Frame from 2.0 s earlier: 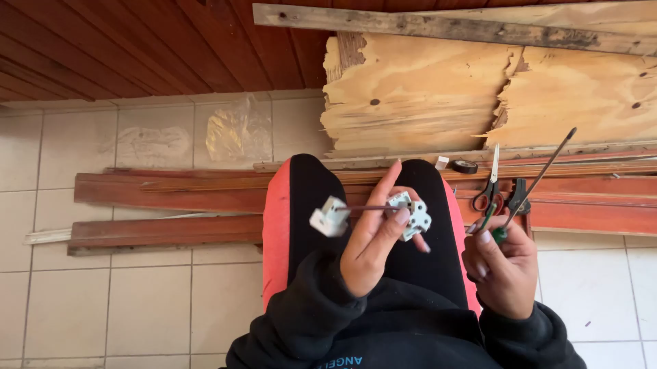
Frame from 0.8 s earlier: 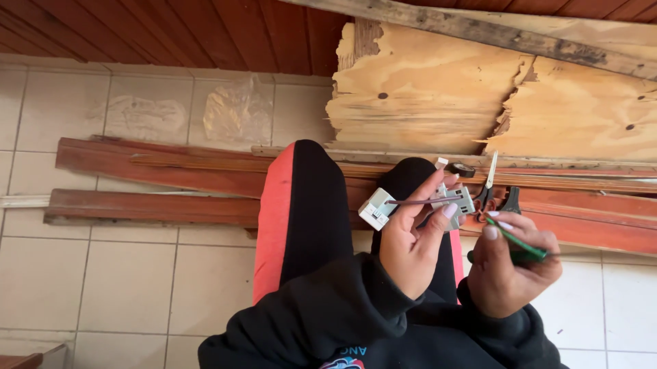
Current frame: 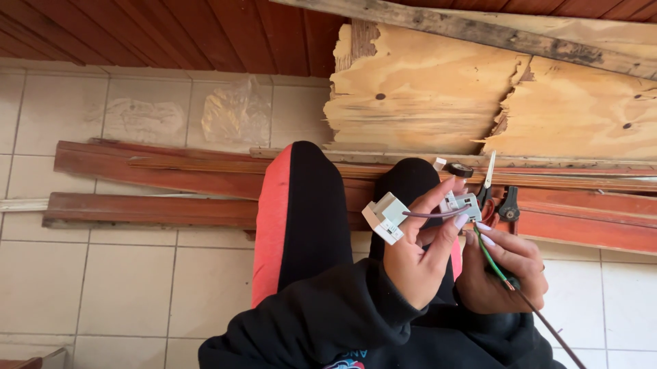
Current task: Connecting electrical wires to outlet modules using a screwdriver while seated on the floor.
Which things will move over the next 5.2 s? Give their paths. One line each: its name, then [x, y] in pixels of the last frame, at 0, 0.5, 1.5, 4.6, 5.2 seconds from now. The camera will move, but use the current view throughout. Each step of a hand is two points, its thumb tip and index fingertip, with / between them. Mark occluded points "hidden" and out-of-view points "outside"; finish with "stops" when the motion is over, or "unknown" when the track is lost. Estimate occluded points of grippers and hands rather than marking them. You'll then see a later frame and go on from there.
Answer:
green-handled screwdriver: [530, 305] [544, 304] [558, 309] [566, 300] [566, 269]
white outlet module: [461, 208] [465, 211] [463, 226] [411, 234] [406, 228]
white outlet module: [386, 216] [388, 221] [384, 222] [330, 194] [335, 190]
short green wire: [492, 261] [499, 261] [491, 264] [410, 276] [423, 265]
left hand: [460, 225]/[455, 185] [464, 229]/[459, 188] [477, 249]/[477, 219] [410, 261]/[415, 229] [410, 248]/[419, 218]
right hand: [470, 232]/[489, 250] [475, 233]/[495, 247] [466, 249]/[489, 254] [635, 348]/[647, 306] [617, 304]/[616, 265]

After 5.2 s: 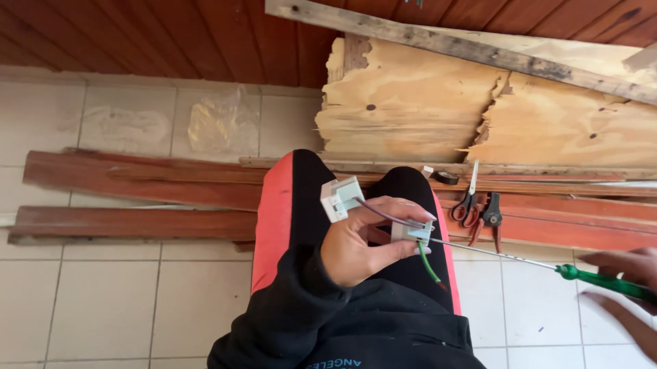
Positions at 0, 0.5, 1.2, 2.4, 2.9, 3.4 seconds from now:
green-handled screwdriver: [544, 266] [544, 264] [546, 280] [544, 288] [531, 285] [540, 288]
short green wire: [429, 266] [429, 264] [426, 272] [420, 269] [421, 266] [418, 274]
right hand: [589, 296]/[587, 261] [600, 273]/[594, 258] [598, 306]/[585, 281] [566, 297]/[569, 280] [558, 322]/[559, 293] [573, 308]/[564, 282]

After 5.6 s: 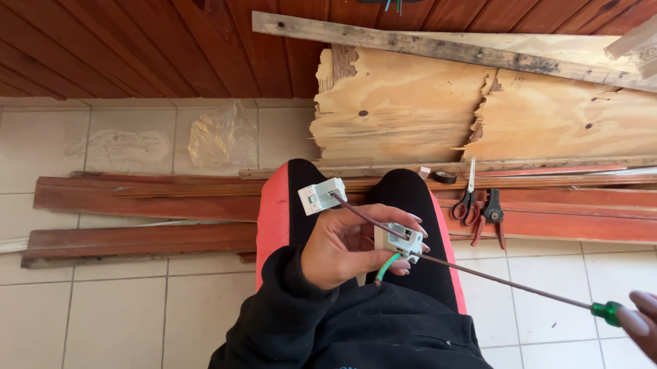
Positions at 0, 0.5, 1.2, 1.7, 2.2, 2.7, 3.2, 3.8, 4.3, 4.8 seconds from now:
green-handled screwdriver: [570, 301] [562, 287] [585, 199] [476, 173] [511, 178] [523, 185] [539, 175] [525, 170] [574, 191] [573, 209]
white outlet module: [400, 240] [400, 242] [385, 191] [396, 196] [404, 199] [403, 198] [406, 205] [442, 207] [480, 232] [473, 225]
white outlet module: [322, 196] [319, 216] [312, 183] [331, 179] [342, 189] [340, 191] [332, 180] [374, 209] [383, 228] [382, 230]
short green wire: [385, 268] [414, 288] [411, 200] [439, 197] [450, 208] [441, 208] [418, 205] [418, 196] [462, 236] [476, 226]
left hand: [398, 265]/[411, 223] [397, 263]/[415, 230] [399, 212]/[393, 173] [409, 211]/[399, 174] [417, 213]/[408, 171] [416, 214]/[408, 169] [413, 227]/[415, 183] [377, 238]/[358, 202] [390, 248]/[392, 204] [382, 237]/[389, 211]
right hand: [617, 321]/[638, 298] [602, 304]/[601, 284] [579, 216]/[561, 224] [432, 207]/[436, 194] [449, 215]/[456, 208] [463, 219]/[470, 212] [519, 198]/[497, 207] [453, 228]/[482, 218] [491, 248]/[523, 228] [486, 239]/[521, 238]

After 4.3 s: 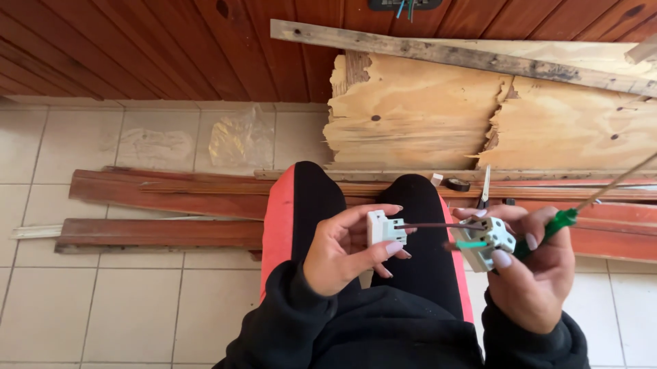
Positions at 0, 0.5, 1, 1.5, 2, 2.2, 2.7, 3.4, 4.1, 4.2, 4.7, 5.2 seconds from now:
green-handled screwdriver: [585, 204] [583, 222] [573, 254] [535, 258] [527, 242] [557, 213] [493, 214] [393, 251] [391, 254] [391, 253] [390, 251] [393, 248]
white outlet module: [486, 242] [478, 234] [468, 248] [454, 251] [441, 239] [426, 235] [411, 216] [406, 276] [414, 287] [414, 287] [413, 289] [417, 292]
white outlet module: [386, 233] [384, 235] [379, 230] [372, 223] [363, 219] [356, 215] [344, 214] [348, 214] [361, 214] [361, 215] [364, 217] [367, 219]
short green wire: [467, 245] [481, 235] [479, 246] [459, 243] [450, 235] [446, 241] [416, 240] [382, 239] stops
left hand: [391, 253]/[396, 210] [383, 242]/[392, 216] [381, 241]/[388, 213] [374, 230]/[379, 203] [372, 229]/[366, 198] [365, 225]/[362, 195] [360, 223]/[347, 192] [351, 218]/[352, 193] [369, 224]/[366, 194] [369, 224]/[366, 194] [373, 228]/[367, 195] [378, 229]/[370, 197]
right hand: [496, 259]/[530, 239] [491, 249]/[527, 250] [471, 264]/[519, 263] [461, 256]/[459, 250] [457, 242]/[451, 234] [492, 224]/[480, 215] [436, 240]/[424, 223] [405, 265]/[389, 242] [403, 264]/[394, 246] stops

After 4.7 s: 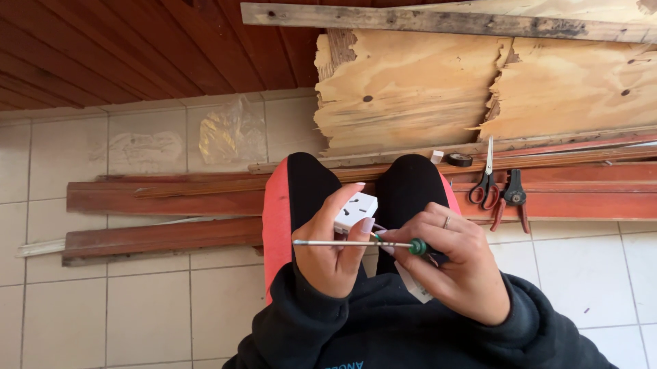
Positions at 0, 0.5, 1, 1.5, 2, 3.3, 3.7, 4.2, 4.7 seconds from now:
green-handled screwdriver: [388, 244] [390, 241] [390, 227] [424, 171] [395, 160] [484, 57] [435, 225] [519, 164] [472, 114]
white outlet module: [415, 283] [419, 286] [424, 283] [433, 274] [441, 254] [353, 135] [306, 124] [420, 188] [415, 179]
white outlet module: [356, 212] [360, 214] [367, 216] [373, 213] [369, 217] [346, 199] [322, 189] [388, 246] [382, 238]
short green wire: [378, 237] [381, 235] [384, 234] [387, 232] [386, 227] [350, 169] [315, 157] [405, 215] [405, 215]
left hand: [367, 222]/[358, 188] [372, 223]/[361, 190] [385, 226]/[365, 189] [373, 228]/[369, 190] [372, 230]/[373, 198] [339, 191]/[348, 184] [311, 184]/[319, 174] [381, 233]/[391, 228] [390, 231]/[397, 226]
right hand: [399, 258]/[389, 242] [400, 256]/[390, 244] [400, 252]/[396, 246] [400, 240]/[410, 220] [396, 228]/[402, 202] [501, 86]/[466, 64] [462, 250]/[471, 234] [490, 225]/[475, 188] [405, 197]/[428, 167]

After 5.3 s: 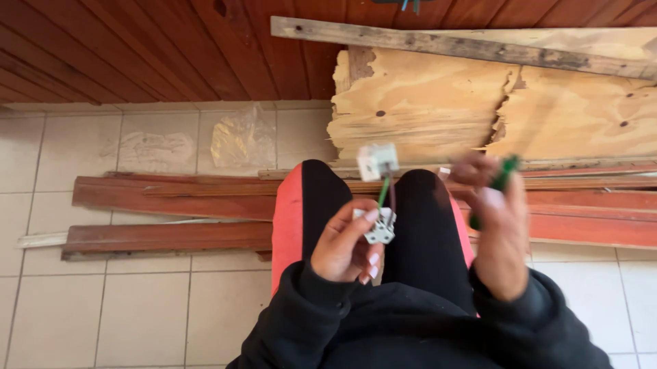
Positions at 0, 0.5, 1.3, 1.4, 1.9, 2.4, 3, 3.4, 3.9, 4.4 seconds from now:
green-handled screwdriver: [508, 167] [513, 189] [458, 179] [459, 178] [465, 184] [452, 241] [474, 229] [527, 187] [511, 153] [512, 155]
white outlet module: [378, 162] [356, 155] [397, 193] [394, 194] [339, 162] [308, 151] [354, 170] [398, 203] [431, 207] [438, 209]
white outlet module: [376, 225] [359, 216] [385, 238] [386, 239] [361, 215] [336, 205] [371, 231] [401, 263] [401, 256] [406, 264]
short green wire: [384, 192] [367, 188] [361, 187] [360, 187] [357, 186] [329, 176] [367, 198] [403, 241] [416, 242] [418, 248]
left hand: [368, 217]/[375, 209] [358, 213]/[363, 202] [388, 231]/[393, 223] [387, 231]/[393, 222] [352, 212]/[357, 201] [327, 203]/[333, 193] [357, 225]/[363, 214] [385, 261]/[397, 246] [401, 254]/[408, 247] [401, 253]/[415, 254]
right hand: [479, 203]/[471, 170] [488, 243]/[484, 223] [398, 227]/[407, 220] [399, 227]/[406, 222] [477, 242]/[483, 214] [478, 266]/[492, 252] [487, 260]/[494, 240] [500, 229]/[481, 233] [463, 237]/[472, 210] [464, 244]/[482, 210]

